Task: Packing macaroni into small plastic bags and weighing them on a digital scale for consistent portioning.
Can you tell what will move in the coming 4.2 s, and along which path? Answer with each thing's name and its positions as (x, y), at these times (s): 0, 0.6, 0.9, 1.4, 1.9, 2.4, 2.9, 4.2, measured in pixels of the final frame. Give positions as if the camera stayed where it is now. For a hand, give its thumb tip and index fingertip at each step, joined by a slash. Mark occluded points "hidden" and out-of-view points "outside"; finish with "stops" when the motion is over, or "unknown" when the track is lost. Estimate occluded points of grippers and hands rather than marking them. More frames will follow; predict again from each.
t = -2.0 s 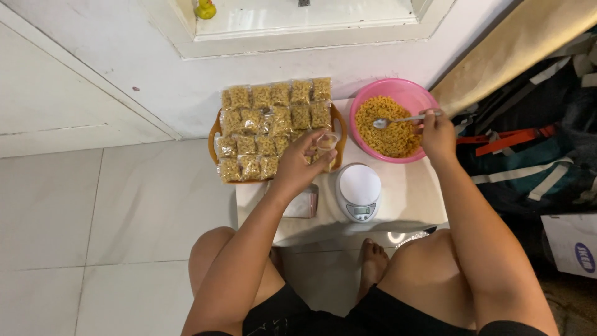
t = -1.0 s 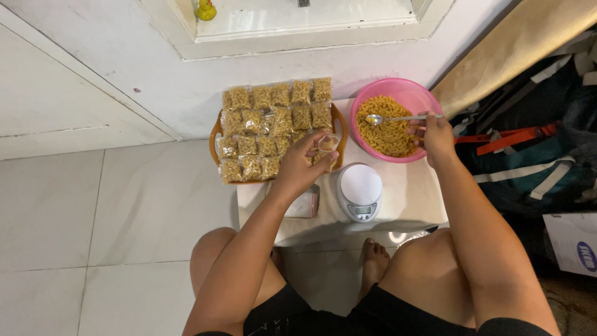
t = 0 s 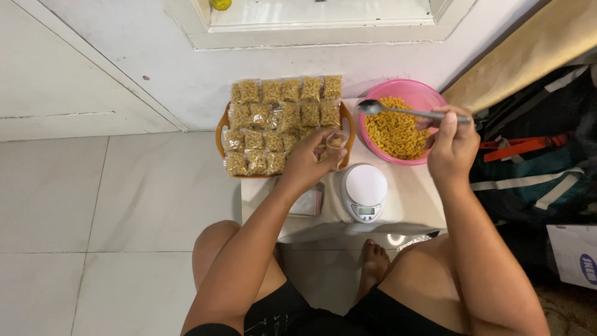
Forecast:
long metal spoon: (414, 113) (406, 124) (410, 123) (406, 122) (414, 117) (399, 121) (416, 110) (405, 122)
right hand: (455, 113)/(437, 111) (428, 118)/(416, 121) (435, 117)/(423, 121) (431, 118)/(419, 119) (444, 115)/(430, 116) (441, 116)/(424, 118) (452, 108)/(435, 109) (430, 118)/(417, 121)

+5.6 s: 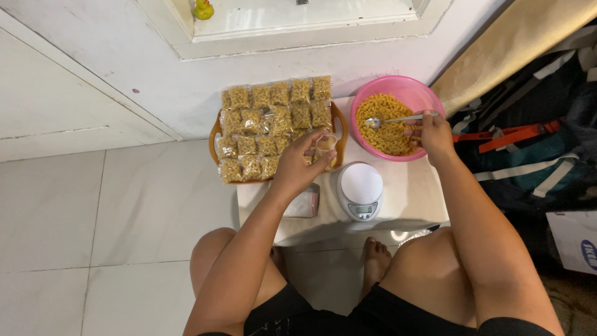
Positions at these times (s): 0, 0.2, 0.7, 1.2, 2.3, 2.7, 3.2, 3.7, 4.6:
right hand: (428, 112)/(415, 115) (425, 112)/(413, 116) (421, 111)/(410, 115) (427, 113)/(415, 116) (433, 106)/(416, 106) (427, 109)/(415, 112) (425, 112)/(413, 115) (431, 114)/(418, 117) (441, 101)/(422, 103)

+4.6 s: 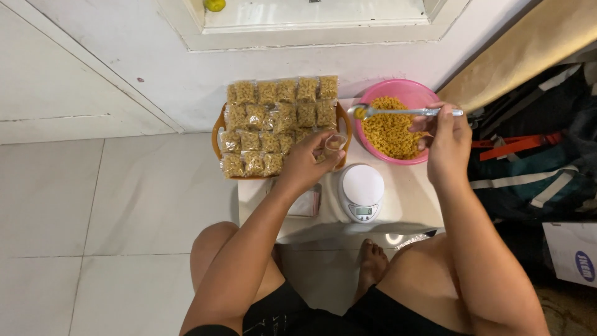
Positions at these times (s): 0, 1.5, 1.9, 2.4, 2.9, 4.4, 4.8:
long metal spoon: (406, 112) (403, 124) (409, 121) (402, 115) (408, 110) (404, 124) (412, 110)
right hand: (451, 107)/(431, 107) (428, 119)/(416, 121) (437, 118)/(423, 119) (443, 109)/(426, 110) (447, 110)/(430, 109) (430, 119)/(418, 121) (446, 109)/(431, 108)

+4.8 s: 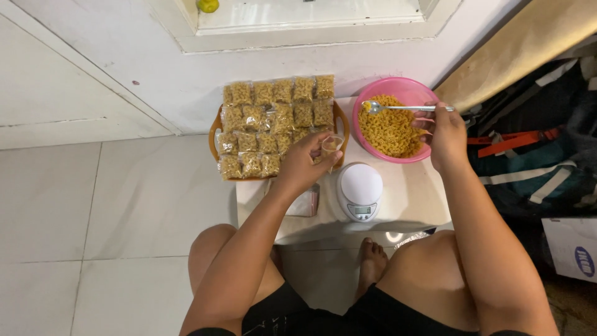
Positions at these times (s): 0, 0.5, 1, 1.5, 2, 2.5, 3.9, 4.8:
long metal spoon: (409, 107) (390, 123) (395, 132) (386, 141) stops
small clear zip bag of macaroni: (329, 150) (328, 150) (325, 160) (339, 177) (360, 172) (366, 175) (360, 185) (361, 186)
left hand: (337, 156)/(329, 134) (337, 152)/(330, 132) (341, 155)/(322, 155) (352, 166)/(336, 166) (372, 188)/(359, 178) (373, 190)/(363, 179) (337, 198)/(333, 174) (336, 201)/(332, 177)
right hand: (442, 106)/(427, 105) (426, 120)/(409, 122) (412, 137)/(409, 133) (396, 161)/(403, 149) (367, 173)/(369, 163) (371, 167)/(373, 159) (368, 160)/(361, 154) (365, 171)/(357, 161)

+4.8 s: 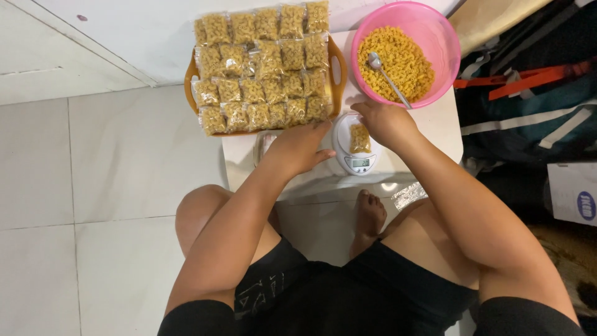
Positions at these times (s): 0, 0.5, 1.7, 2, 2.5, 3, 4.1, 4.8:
small clear zip bag of macaroni: (360, 135) (355, 139) (353, 123) (354, 120) (351, 124) (349, 129) (356, 108) (354, 104)
left hand: (333, 154)/(328, 126) (340, 150)/(336, 117) (346, 106)/(350, 99) (347, 106)/(350, 100) (348, 110)/(349, 104) (348, 119)/(353, 113) (356, 128)/(345, 106) (357, 119)/(344, 112)
right hand: (365, 118)/(356, 108) (361, 124)/(361, 122) (369, 105)/(365, 103) (369, 103)/(369, 100) (364, 110)/(363, 107) (357, 119)/(355, 113) (360, 122)/(366, 84) (359, 120)/(366, 94)

